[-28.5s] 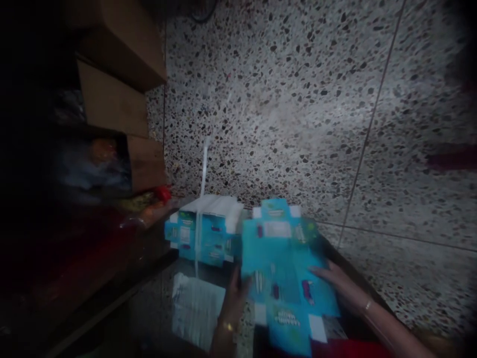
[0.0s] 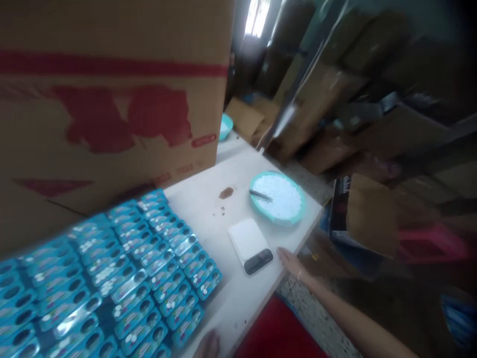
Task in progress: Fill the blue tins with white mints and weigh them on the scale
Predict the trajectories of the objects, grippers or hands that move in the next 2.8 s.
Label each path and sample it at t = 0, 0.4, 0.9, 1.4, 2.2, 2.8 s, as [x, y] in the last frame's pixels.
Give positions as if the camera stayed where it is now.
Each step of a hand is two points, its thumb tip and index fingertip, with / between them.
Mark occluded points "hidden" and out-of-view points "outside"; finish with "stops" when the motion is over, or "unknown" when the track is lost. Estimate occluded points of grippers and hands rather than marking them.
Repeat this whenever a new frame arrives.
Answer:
white digital scale: [250, 246] [246, 246] [244, 268] [252, 273] [247, 265] [247, 265]
left hand: [218, 320]/[213, 316] [244, 273]/[239, 265] [242, 303]/[241, 298] [259, 313]/[254, 306] [277, 295]/[270, 288] [253, 306]/[241, 305]
right hand: [278, 251]/[274, 250] [260, 242]/[257, 241] [264, 262]/[258, 256] [277, 260]/[267, 255] [291, 278]/[285, 278] [276, 305]/[274, 298]

